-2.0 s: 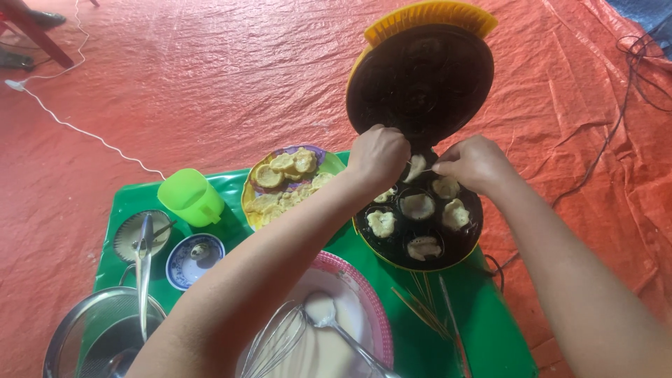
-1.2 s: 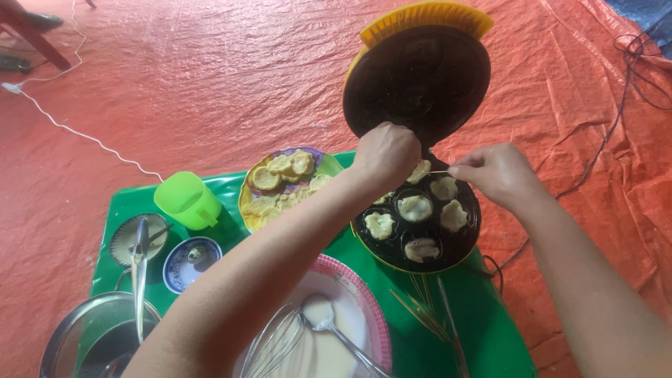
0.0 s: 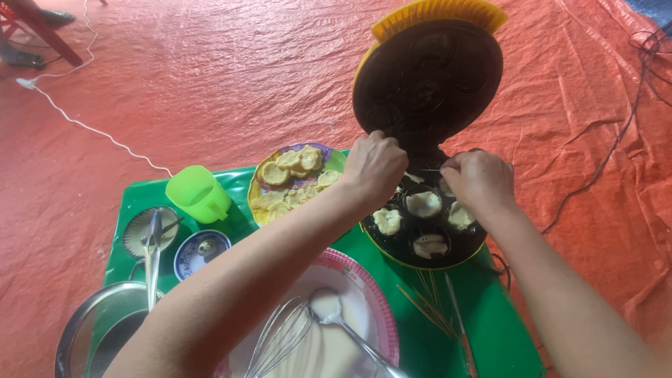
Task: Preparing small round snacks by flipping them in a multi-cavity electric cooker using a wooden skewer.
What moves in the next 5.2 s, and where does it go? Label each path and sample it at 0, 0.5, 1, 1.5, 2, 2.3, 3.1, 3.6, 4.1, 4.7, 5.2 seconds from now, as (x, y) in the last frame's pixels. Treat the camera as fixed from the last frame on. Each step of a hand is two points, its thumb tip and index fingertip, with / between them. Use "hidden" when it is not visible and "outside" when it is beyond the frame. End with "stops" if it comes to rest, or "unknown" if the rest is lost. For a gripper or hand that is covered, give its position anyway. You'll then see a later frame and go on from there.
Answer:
small round batter snack: (414, 176) (419, 164) (419, 166) (405, 178) (401, 180) (418, 177) (422, 167) (427, 166) (429, 171) (420, 169) (422, 167)
thin wooden skewer: (432, 170) (431, 171) (443, 162) (419, 174) (418, 176) (431, 169) (440, 167) (449, 156) (429, 164) (435, 154) (437, 162)
left hand: (386, 165)/(390, 168) (394, 165)/(398, 168) (390, 157)/(391, 159) (382, 156)/(382, 162) (381, 148)/(381, 150) (389, 148)/(387, 150) (395, 155)/(397, 157) (397, 153)/(400, 155) (399, 163)/(404, 166) (400, 159)/(399, 159) (396, 161)/(397, 162)
right hand: (445, 170)/(444, 166) (438, 171)/(436, 168) (459, 164)/(458, 159) (432, 173)/(432, 165) (430, 174)/(428, 168) (443, 164)/(439, 165) (452, 164)/(452, 161) (456, 151)/(455, 151) (441, 163)/(437, 160) (447, 153)/(447, 153) (448, 155)/(451, 159)

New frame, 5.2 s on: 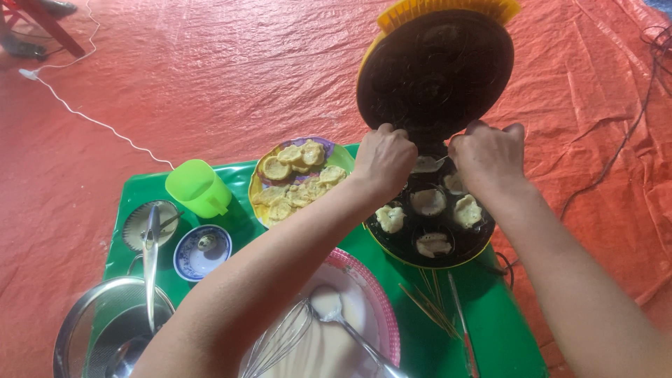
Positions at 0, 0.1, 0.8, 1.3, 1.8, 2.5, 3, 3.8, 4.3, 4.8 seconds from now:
thin wooden skewer: (442, 159) (442, 160) (447, 159) (447, 183) (450, 167) (431, 151) hidden hidden (454, 163) (450, 158)
left hand: (401, 157)/(401, 159) (400, 161)/(400, 162) (397, 154)/(400, 154) (397, 150)/(403, 155) (389, 156)/(395, 157) (391, 147)/(387, 151) (392, 141)/(388, 146) (406, 158)/(406, 159) (399, 152)/(403, 154) (391, 144)/(391, 150)
right hand: (454, 151)/(457, 156) (453, 155)/(456, 158) (461, 158)/(461, 153) (464, 182)/(459, 184) (472, 166)/(463, 167) (438, 153)/(437, 145) (440, 158)/(435, 154) (443, 152)/(436, 151) (470, 158)/(466, 160) (469, 153)/(461, 149)

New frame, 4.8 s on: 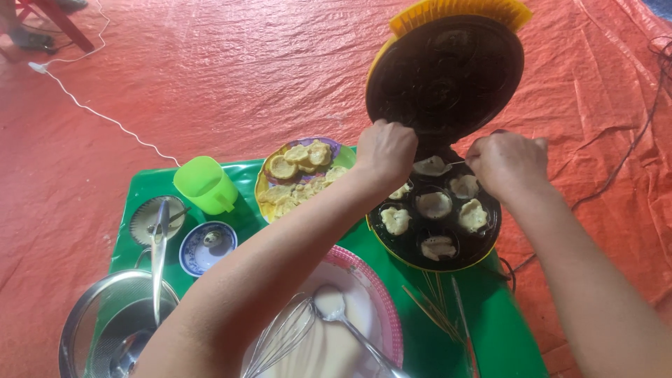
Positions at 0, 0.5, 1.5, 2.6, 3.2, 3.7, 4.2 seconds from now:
yellow electric cooker lid: (445, 71) (445, 71) (445, 71) (445, 71) (445, 71) (453, 84) (439, 199)
thin wooden skewer: (457, 163) (448, 165) (460, 163) outside hidden hidden hidden
thin wooden skewer: hidden hidden (421, 158) outside outside hidden hidden
left hand: (398, 147)/(399, 153) (411, 156)/(411, 161) (398, 152)/(400, 153) outside outside unknown
right hand: (476, 158)/(468, 154) (461, 166)/(458, 161) (478, 166)/(478, 167) outside (449, 220)/(465, 194) (448, 27)/(474, 39) (408, 290)/(425, 250)

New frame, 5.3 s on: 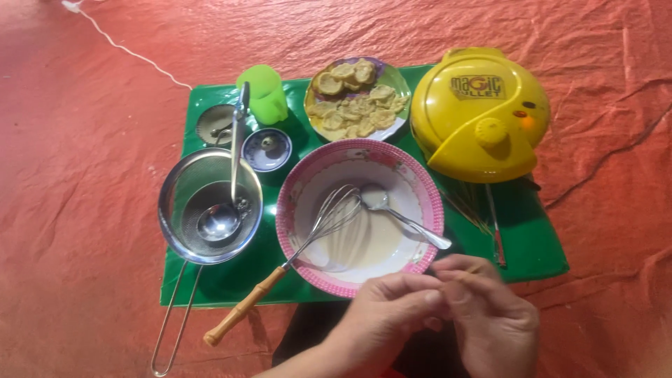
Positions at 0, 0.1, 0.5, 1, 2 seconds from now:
thin wooden skewer: (439, 281) (502, 280) hidden hidden hidden
thin wooden skewer: (435, 288) (483, 291) hidden hidden hidden
left hand: (441, 296)/(445, 291) (465, 310)/(473, 308) (480, 362)/(487, 353) (430, 343)/(437, 337) (420, 347)/(426, 344)
right hand: (452, 285)/(446, 279) (495, 288)/(488, 283) (500, 230)/(503, 229) (446, 206)/(483, 211) (498, 241)/(505, 233)

